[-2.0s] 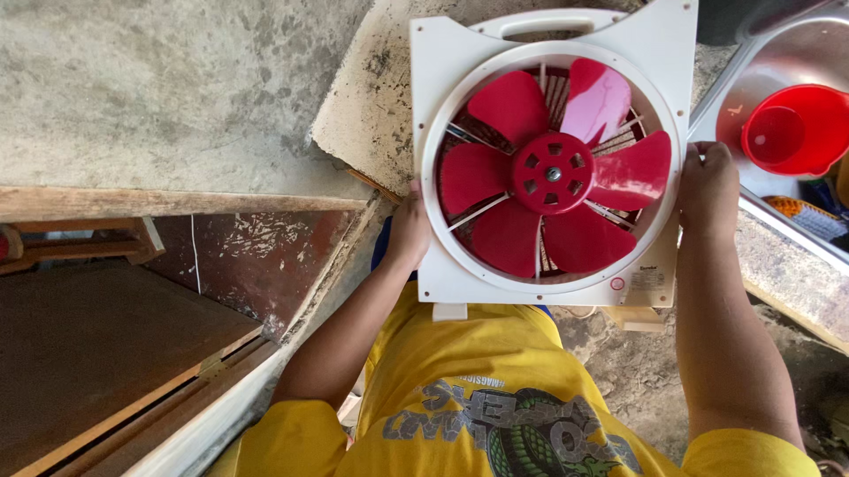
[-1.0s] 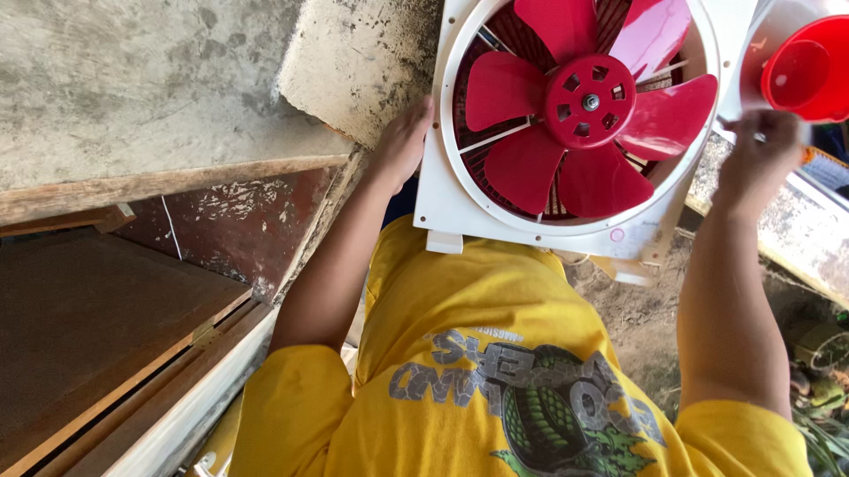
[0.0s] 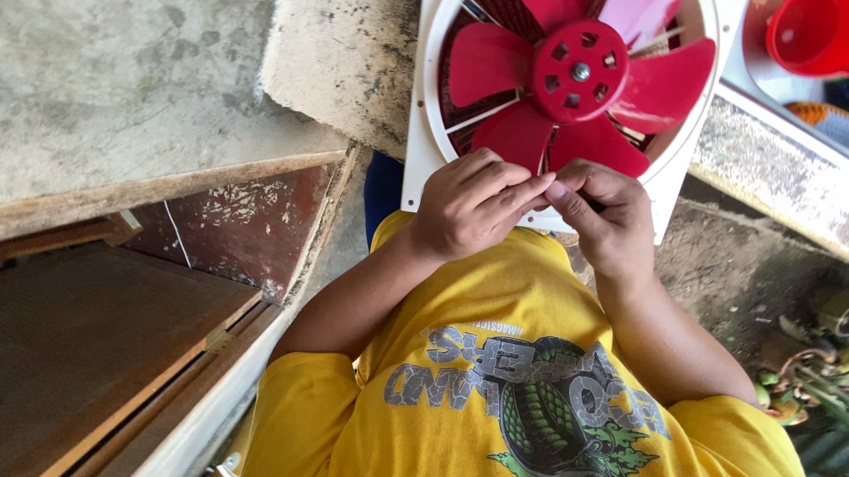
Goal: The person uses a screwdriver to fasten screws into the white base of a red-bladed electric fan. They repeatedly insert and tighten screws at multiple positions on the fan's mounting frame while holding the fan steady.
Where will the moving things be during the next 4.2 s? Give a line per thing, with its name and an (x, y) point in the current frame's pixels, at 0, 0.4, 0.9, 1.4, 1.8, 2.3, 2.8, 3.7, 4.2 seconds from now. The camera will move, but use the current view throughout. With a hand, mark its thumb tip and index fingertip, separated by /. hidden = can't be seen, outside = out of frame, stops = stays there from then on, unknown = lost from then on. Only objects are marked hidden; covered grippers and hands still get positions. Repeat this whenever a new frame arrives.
white electric fan with red blades: (573, 77) (573, 77) (573, 77) (547, 89) (535, 87) (529, 91) (503, 99) (495, 113) (499, 113)
black-handled screwdriver: (590, 201) (696, 207) (704, 187) (727, 255) (669, 250) (674, 256) (682, 284) (635, 267) (639, 259)
left hand: (542, 198)/(550, 173) (611, 155)/(606, 148) (649, 118)/(650, 133) (623, 241)/(636, 242) (622, 253)/(625, 251) (622, 224)/(622, 226) (577, 241)/(612, 223) (579, 248)/(590, 233) (579, 247)/(592, 232)
right hand: (551, 192)/(547, 201) (727, 168)/(722, 174) (727, 193)/(730, 197) (729, 250)/(731, 266) (665, 243)/(676, 252) (667, 248)/(680, 258) (670, 301)/(691, 285) (626, 287)/(646, 277) (613, 280)/(652, 247)

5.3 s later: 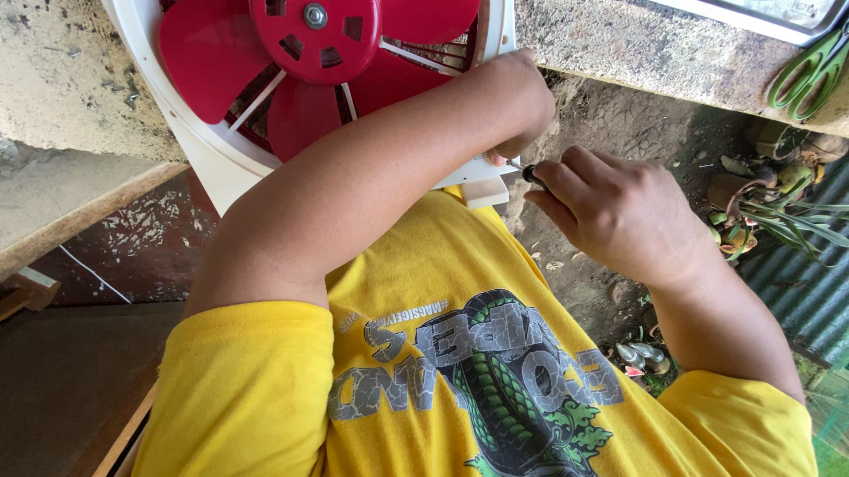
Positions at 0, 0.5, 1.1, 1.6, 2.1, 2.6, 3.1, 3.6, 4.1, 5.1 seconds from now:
black-handled screwdriver: (532, 174) (533, 174) (529, 168) (526, 167) (526, 168) (527, 167) (528, 161) (535, 163) (528, 161) (523, 153)
left hand: (489, 157)/(501, 129) (489, 154)/(503, 126) (490, 151)/(502, 120) (490, 152)/(502, 119) (490, 153)/(501, 116) (489, 153)/(502, 114) (488, 154)/(501, 113) stops
right hand: (536, 198)/(549, 177) (536, 195)/(539, 169) (517, 182)/(540, 168) (519, 180)/(540, 173) (520, 186)/(539, 175) (524, 182)/(540, 169) (534, 173)/(545, 164) (535, 181)/(555, 180) (568, 193)/(532, 188) (521, 162)/(537, 161)

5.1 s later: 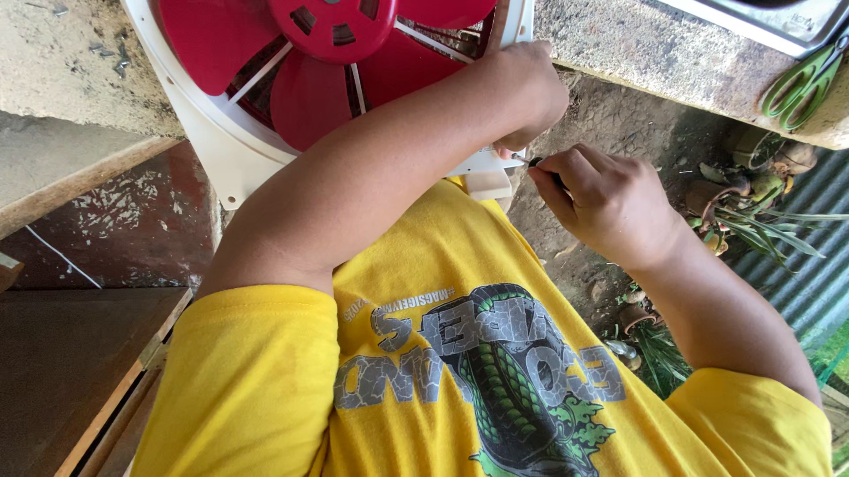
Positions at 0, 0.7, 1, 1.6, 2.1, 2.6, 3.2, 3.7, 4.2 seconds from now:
white electric fan with red blades: (337, 29) (343, 31) (342, 32) (345, 33) (344, 35) (344, 31) (310, 10) outside outside
black-handled screwdriver: (536, 163) (535, 166) (541, 172) (545, 182) (537, 167) (585, 171) (611, 159) (534, 178) (540, 182)
left hand: (495, 160)/(506, 121) (494, 159)/(507, 122) (495, 159)/(508, 122) (496, 161)/(511, 124) (498, 161)/(513, 123) (497, 164)/(512, 125) (496, 154)/(503, 134) (484, 189)/(484, 166) (443, 197)/(408, 165)
right hand: (533, 172)/(548, 173) (535, 197)/(546, 161) (531, 183)/(551, 173) (545, 201)/(556, 176) (551, 181)/(546, 173) (585, 174)/(601, 172) (595, 157)/(600, 152) (502, 185)/(507, 160) (503, 188)/(515, 163)

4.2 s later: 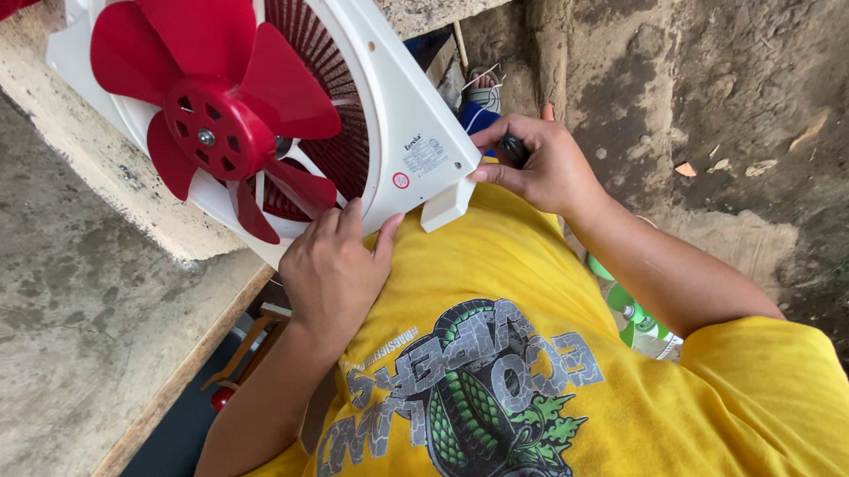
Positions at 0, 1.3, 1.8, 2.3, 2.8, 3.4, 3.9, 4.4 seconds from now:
white electric fan with red blades: (255, 119) (268, 112) (258, 137) (263, 135) (269, 134) (307, 134) (328, 135) (335, 129)
black-handled screwdriver: (513, 150) (510, 155) (512, 157) (512, 154) (513, 150) (521, 164) (489, 165) (465, 166)
left hand: (397, 219)/(355, 208) (423, 207)/(376, 202) (425, 216)/(377, 214) (495, 114)/(466, 116) (505, 105)/(464, 127) (499, 112)/(490, 118) (504, 105)/(492, 111) (506, 100)/(495, 106)
right hand: (473, 176)/(478, 146) (459, 177)/(482, 154) (463, 182)/(475, 151) (468, 176)/(484, 153) (480, 167)/(496, 135) (528, 170)/(550, 151) (504, 174)/(496, 160) (496, 174)/(473, 172)

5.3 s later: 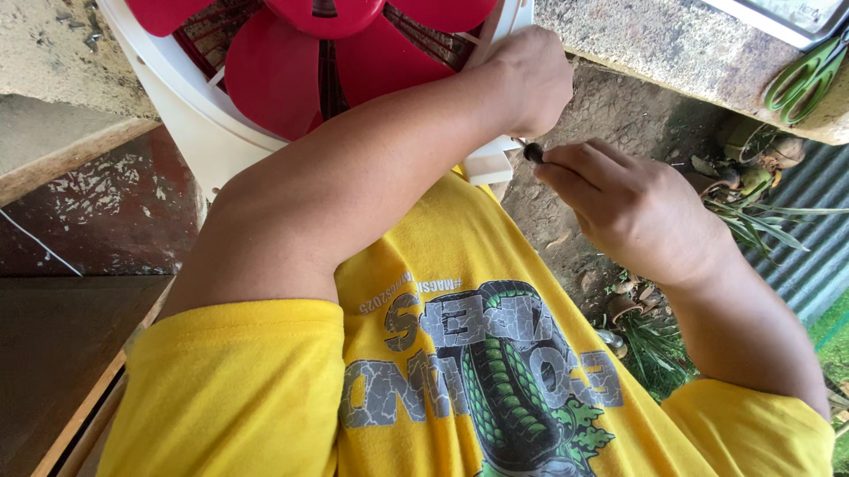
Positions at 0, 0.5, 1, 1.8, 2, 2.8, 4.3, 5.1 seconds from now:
black-handled screwdriver: (535, 152) (549, 164) (533, 154) (557, 163) (542, 167) (539, 152) (534, 149) (541, 151)
right hand: (568, 188)/(542, 172) (528, 159)/(566, 170) (561, 183)/(548, 167) (535, 146)/(570, 175) (522, 144)/(552, 173) (551, 183)/(537, 181) (529, 147)/(551, 154) (579, 172)/(544, 160)

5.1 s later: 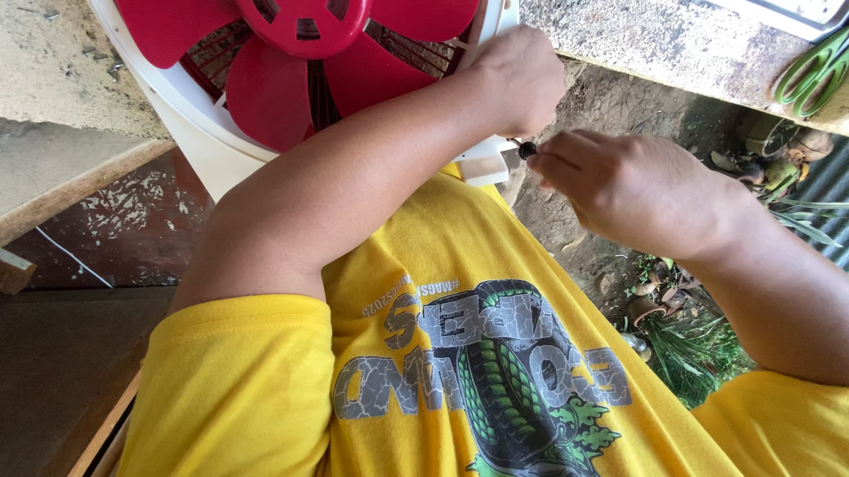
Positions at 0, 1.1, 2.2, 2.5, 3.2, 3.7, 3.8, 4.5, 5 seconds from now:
white electric fan with red blades: (310, 27) (296, 23) (290, 18) (295, 12) (291, 9) (296, 7) (300, 2) (294, 6) (293, 4)
black-handled screwdriver: (528, 151) (532, 144) (533, 141) (536, 139) (548, 145) (543, 168) (542, 164) (554, 149) (632, 142)
left hand: (518, 101)/(496, 102) (513, 99)/(503, 99) (516, 103)/(505, 94) (516, 95)/(507, 94) (523, 90)/(506, 95) (524, 91)/(512, 90) (523, 91)/(510, 90) (525, 89)/(507, 95) (539, 90)/(509, 96)
right hand: (567, 170)/(532, 160) (568, 169)/(557, 146) (520, 173)/(536, 131) (572, 165)/(540, 153) (526, 142)/(552, 142) (511, 188)/(537, 165) (527, 186)/(533, 165) (534, 162)/(552, 143) (643, 138)/(659, 140)

